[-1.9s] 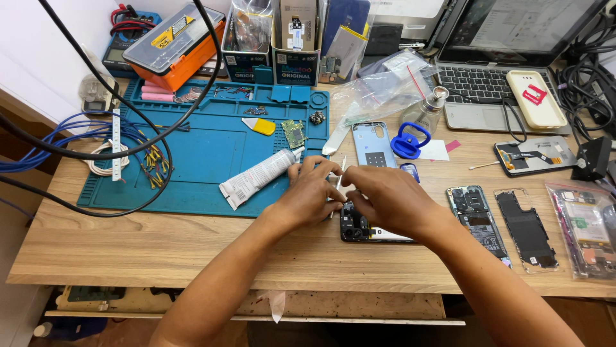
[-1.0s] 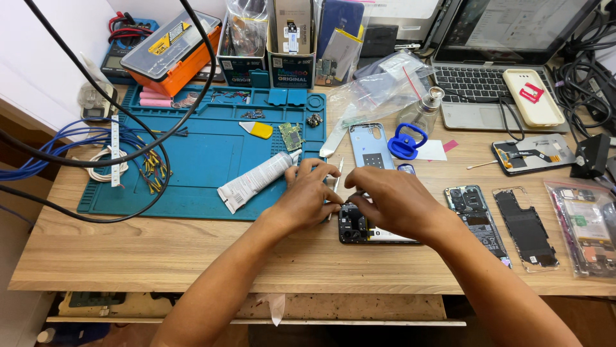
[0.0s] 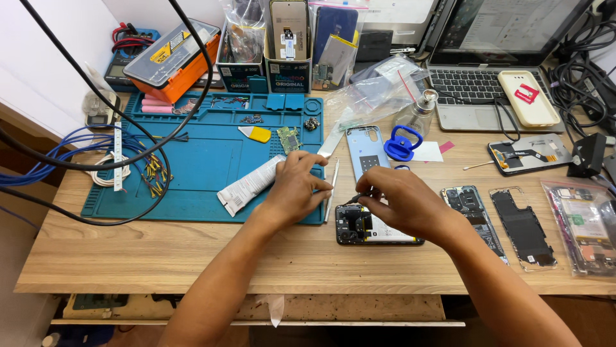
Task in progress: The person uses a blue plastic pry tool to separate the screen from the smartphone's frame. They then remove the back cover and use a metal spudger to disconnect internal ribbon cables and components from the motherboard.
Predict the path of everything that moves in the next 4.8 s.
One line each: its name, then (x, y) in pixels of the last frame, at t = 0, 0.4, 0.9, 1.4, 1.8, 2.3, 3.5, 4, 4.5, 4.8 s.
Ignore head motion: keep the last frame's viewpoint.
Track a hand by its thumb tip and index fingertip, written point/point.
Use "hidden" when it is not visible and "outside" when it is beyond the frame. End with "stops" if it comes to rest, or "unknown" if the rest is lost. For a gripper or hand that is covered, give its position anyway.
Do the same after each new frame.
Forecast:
small dark precision screwdriver: (362, 198) (358, 196) (357, 196) (361, 193) (402, 176) (394, 208) (341, 215) hidden hidden hidden
left hand: (329, 199)/(331, 196) (332, 207)/(334, 203) (333, 208)/(337, 205) (340, 210)/(344, 206) (358, 189)/(357, 187) (360, 178)/(355, 177) (336, 222)/(341, 217) (337, 221)/(340, 216) (340, 220)/(338, 217) (345, 222)/(342, 217)
right hand: (365, 205)/(364, 199) (361, 203)/(361, 198) (361, 203)/(360, 200) (367, 201)/(363, 198) (409, 183)/(409, 179) (387, 214)/(385, 212) (347, 222)/(346, 222) (348, 216)/(351, 221) (336, 216)/(345, 213) (345, 215)/(351, 215)

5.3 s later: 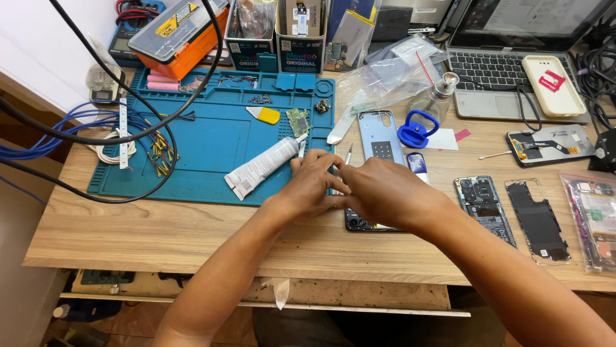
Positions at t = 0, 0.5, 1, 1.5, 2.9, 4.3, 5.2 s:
small dark precision screwdriver: hidden hidden (351, 194) (355, 193) (377, 197) hidden (366, 198)
right hand: (348, 202)/(356, 195) (350, 199)/(350, 193) (349, 206)/(350, 193) (351, 206)/(348, 188) (382, 205)/(383, 203) (366, 204)/(358, 207) (371, 204)/(369, 206)

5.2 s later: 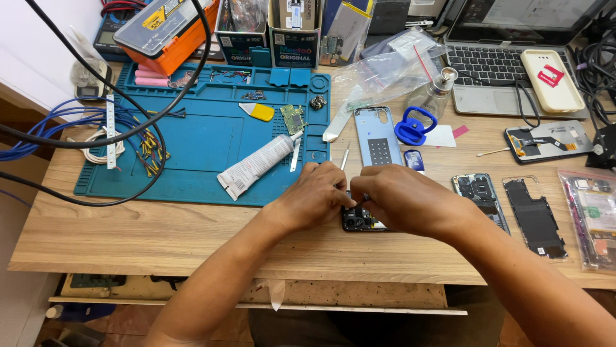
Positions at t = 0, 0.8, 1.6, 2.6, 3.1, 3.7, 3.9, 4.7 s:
small dark precision screwdriver: (363, 200) (364, 194) (366, 196) (387, 194) (389, 191) (390, 194) (390, 193) (432, 183)
left hand: (339, 207)/(351, 212) (338, 205)/(349, 212) (346, 200)/(355, 199) (347, 201)/(360, 189) (356, 205)/(353, 204) (352, 205)/(355, 198) (357, 206)/(363, 196) (371, 147)/(378, 149)
right hand: (367, 206)/(366, 208) (359, 204)/(360, 186) (369, 204)/(368, 198) (392, 205)/(388, 197) (394, 198)/(394, 195) (398, 197)/(396, 198) (396, 196)/(392, 197) (442, 189)/(440, 188)

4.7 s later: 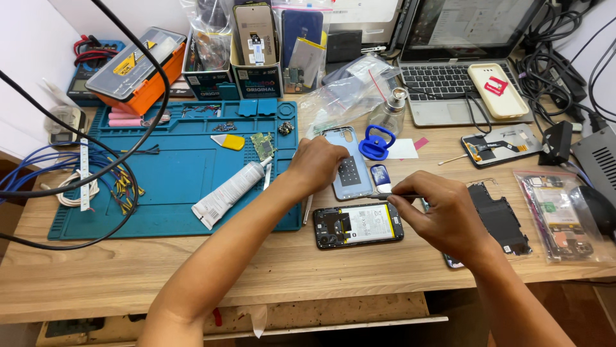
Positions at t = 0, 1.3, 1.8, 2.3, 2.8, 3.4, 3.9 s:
small dark precision screwdriver: (387, 197) (342, 214) (338, 216) (337, 214) (340, 211) (345, 210) (349, 213)
left hand: (337, 166)/(344, 168) (327, 234)/(331, 222) (326, 235)/(331, 223) (326, 234)/(331, 222) (327, 231)/(332, 221) stops
right hand: (396, 202)/(394, 201) (343, 224)/(347, 217) (344, 216)/(348, 222) (347, 211)/(354, 221) (349, 216)/(344, 213) (346, 223)/(344, 207) (349, 224)/(348, 209)

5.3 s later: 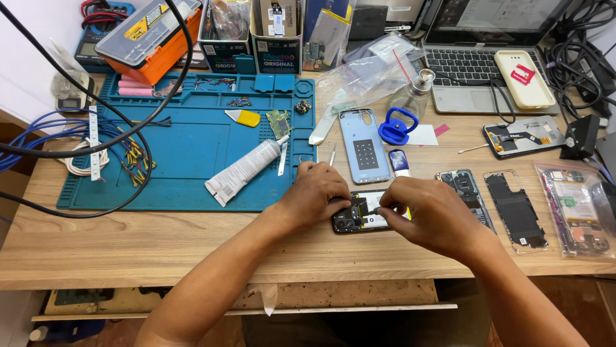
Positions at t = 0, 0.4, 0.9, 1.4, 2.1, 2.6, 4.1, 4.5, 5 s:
small dark precision screwdriver: (380, 209) (378, 210) (361, 208) (361, 208) (358, 205) (366, 205) (382, 206) (387, 197) (412, 183)
left hand: (350, 209)/(349, 205) (350, 210)/(351, 205) (350, 209)/(351, 205) (351, 209)/(350, 205) (349, 209)/(347, 206) (351, 208)/(348, 206) (350, 207)/(350, 204) (358, 203)/(364, 203) (357, 192)/(358, 191)
right hand: (386, 216)/(386, 213) (383, 215)/(381, 216) (368, 211)/(363, 214) (370, 214)/(372, 217) (366, 211)/(359, 210) (371, 213)/(365, 205) (379, 216)/(379, 206) (396, 206)/(393, 201) (417, 192)/(417, 189)

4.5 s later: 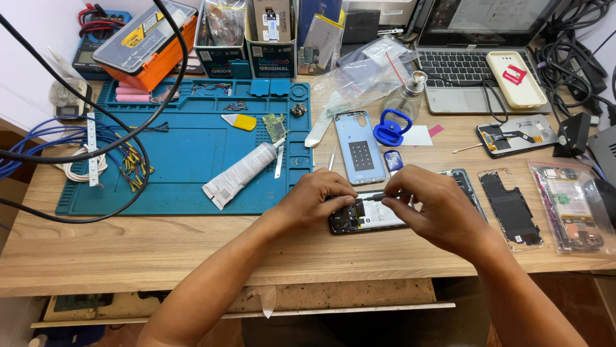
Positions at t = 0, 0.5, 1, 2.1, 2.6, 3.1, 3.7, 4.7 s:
small dark precision screwdriver: (381, 197) (405, 183) (389, 220) (358, 219) (363, 219) stops
left hand: (354, 203)/(360, 203) (353, 192)/(353, 192) (358, 182)/(358, 176) (353, 212)/(358, 205) stops
right hand: (390, 206)/(387, 201) (410, 191)/(410, 188) (392, 224)/(392, 225) (368, 227)/(361, 229) (363, 231)/(368, 218) (367, 226)/(360, 224) (371, 219)/(374, 224) (370, 227)/(364, 218)

